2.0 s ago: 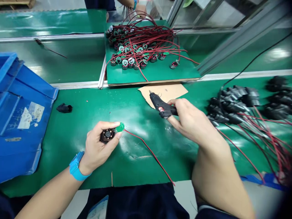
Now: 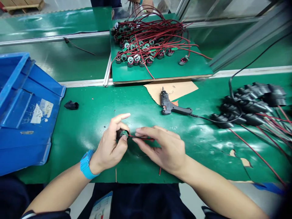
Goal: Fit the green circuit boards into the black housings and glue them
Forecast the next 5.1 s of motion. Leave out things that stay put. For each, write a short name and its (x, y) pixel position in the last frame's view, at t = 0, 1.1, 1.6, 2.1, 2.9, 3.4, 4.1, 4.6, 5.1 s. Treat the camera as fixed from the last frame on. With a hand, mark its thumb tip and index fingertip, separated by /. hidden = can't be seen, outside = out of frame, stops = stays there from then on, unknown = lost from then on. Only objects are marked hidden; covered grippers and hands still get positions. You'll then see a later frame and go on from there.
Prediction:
black plastic housing: (121, 135) (143, 153) outside hidden hidden hidden hidden hidden hidden
green circuit board with red wire: (124, 134) (145, 148) outside hidden hidden hidden hidden hidden hidden
black plastic housing: (71, 105) (71, 105) (84, 107) (92, 108) (113, 123) (125, 138) (132, 142) (133, 143) (133, 138)
green circuit board with red wire: (183, 61) (183, 61) (183, 61) (183, 61) (167, 64) (178, 144) (142, 135) (140, 137) (139, 131)
left hand: (125, 135)/(128, 115) (137, 155)/(141, 123) unknown
right hand: (137, 138)/(134, 133) (163, 166)/(147, 150) outside (241, 79)/(236, 77) (166, 62)/(168, 61) (194, 160)/(187, 143) (147, 138)/(141, 134) (146, 140)/(139, 136) (143, 136)/(136, 128)

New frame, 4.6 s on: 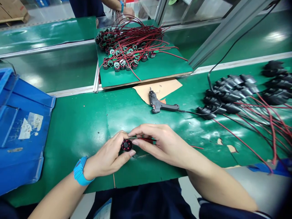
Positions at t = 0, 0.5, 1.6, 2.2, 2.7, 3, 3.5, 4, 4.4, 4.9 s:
black hot glue gun: (157, 104) (157, 104) (157, 103) (155, 135) (145, 142) (138, 149) (157, 101) stops
black plastic housing: (126, 145) (127, 141) (108, 140) (81, 139) (84, 138) hidden hidden hidden (110, 141) (112, 140)
green circuit board with red wire: (132, 139) (131, 133) (117, 129) (111, 128) (111, 128) (111, 127) (111, 130) (121, 138) (119, 134) (122, 136)
left hand: (133, 152)/(132, 146) (130, 142)/(133, 137) (122, 138)/(117, 138) (105, 128)/(105, 142) (106, 128)/(107, 142) (106, 127)/(108, 140) (107, 129)/(111, 141) (117, 137)/(118, 151) (114, 135)/(116, 146) (126, 146)/(127, 137)
right hand: (136, 141)/(129, 138) (134, 137)/(127, 130) (167, 110)/(159, 98) (145, 143)/(145, 135) (142, 142)/(145, 140) (139, 144)/(140, 137) (164, 106)/(162, 98) (131, 119)/(136, 130) (124, 139)/(124, 134) (133, 137)/(125, 136)

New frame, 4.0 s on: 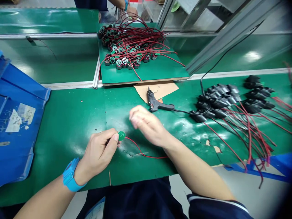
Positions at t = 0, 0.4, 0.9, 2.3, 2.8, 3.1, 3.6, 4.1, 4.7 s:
black plastic housing: hidden (116, 137) (118, 136) (115, 139) (120, 140) (116, 138) (128, 144) (270, 109) hidden
green circuit board with red wire: (121, 136) (119, 132) (122, 133) (117, 137) (123, 140) (118, 140) (131, 144) (284, 112) hidden
left hand: (118, 134)/(117, 148) (115, 132)/(115, 143) (127, 143)/(127, 134) (116, 139)/(121, 138) (124, 148)/(124, 133) (102, 143)/(121, 134) (117, 167)/(126, 135) (122, 133)/(124, 125) (120, 132)/(125, 120)
right hand: (134, 117)/(137, 128) (125, 136)/(124, 131) (134, 134)/(127, 134) (124, 148)/(127, 152) (123, 139)/(128, 144) (163, 117)/(153, 124) (130, 154)/(120, 140) (267, 118)/(276, 110) unknown

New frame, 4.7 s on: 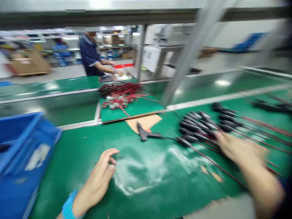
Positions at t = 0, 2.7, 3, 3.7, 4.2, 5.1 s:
black plastic housing: hidden (85, 147) (84, 151) (120, 153) (119, 163) (124, 160)
green circuit board with red wire: hidden (155, 117) (150, 127) (139, 148) (127, 160) (130, 151)
black plastic housing: hidden (81, 136) (91, 142) (93, 140) stops
left hand: (113, 163)/(118, 152) (88, 151)/(91, 138) (87, 155)/(86, 145) (123, 157)/(118, 150) (130, 163)/(123, 159) (128, 164)/(127, 153)

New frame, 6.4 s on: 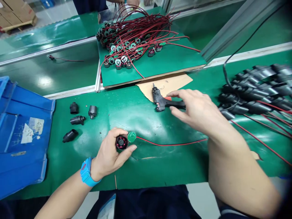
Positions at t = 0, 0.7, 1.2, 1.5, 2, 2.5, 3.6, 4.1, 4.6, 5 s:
black hot glue gun: (162, 102) (186, 118) (166, 127) (164, 131) (164, 99) (160, 100) stops
black plastic housing: (121, 142) (110, 136) (111, 138) (112, 137) (111, 139) (118, 135) (122, 132) (119, 133) (120, 136) (124, 133)
green circuit board with red wire: (132, 136) (121, 130) (121, 131) (121, 131) (121, 132) (128, 128) (124, 132) (120, 133) (123, 134) (127, 132)
left hand: (131, 145)/(127, 134) (123, 135)/(117, 127) (122, 136)/(119, 128) (122, 136)/(119, 128) (122, 136)/(118, 129) (126, 139)/(121, 120) (125, 135)/(129, 127) (122, 134)/(126, 127) (123, 136)/(129, 130) (133, 142)/(132, 125)
right hand: (171, 108)/(167, 99) (173, 127)/(174, 124) (155, 138)/(164, 140) (152, 142)/(160, 140) (168, 106)/(167, 97) (131, 133)/(131, 132) (135, 138)/(128, 135) (133, 141)/(129, 137) (132, 138)/(132, 140) (134, 132)/(131, 131)

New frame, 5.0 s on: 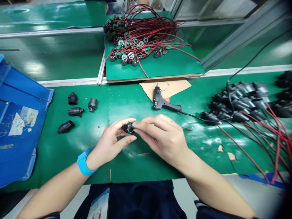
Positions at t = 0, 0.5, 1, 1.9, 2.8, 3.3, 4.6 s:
black plastic housing: (127, 128) (131, 137) (129, 137) (141, 155) (251, 130) hidden hidden
green circuit board with red wire: (130, 128) (135, 137) (133, 140) (142, 156) (264, 137) hidden hidden
black plastic housing: (73, 99) (73, 99) (73, 99) (73, 99) hidden hidden (104, 114)
left hand: (135, 137)/(135, 121) (136, 145)/(137, 130) (134, 139)/(137, 132) (143, 189)/(149, 145) (143, 152)/(139, 141) unknown
right hand: (138, 128)/(135, 126) (139, 138)/(136, 141) (163, 158)/(161, 154) (172, 171)/(176, 156) (255, 136)/(262, 132) (220, 101)/(210, 103) (138, 63)/(142, 58)

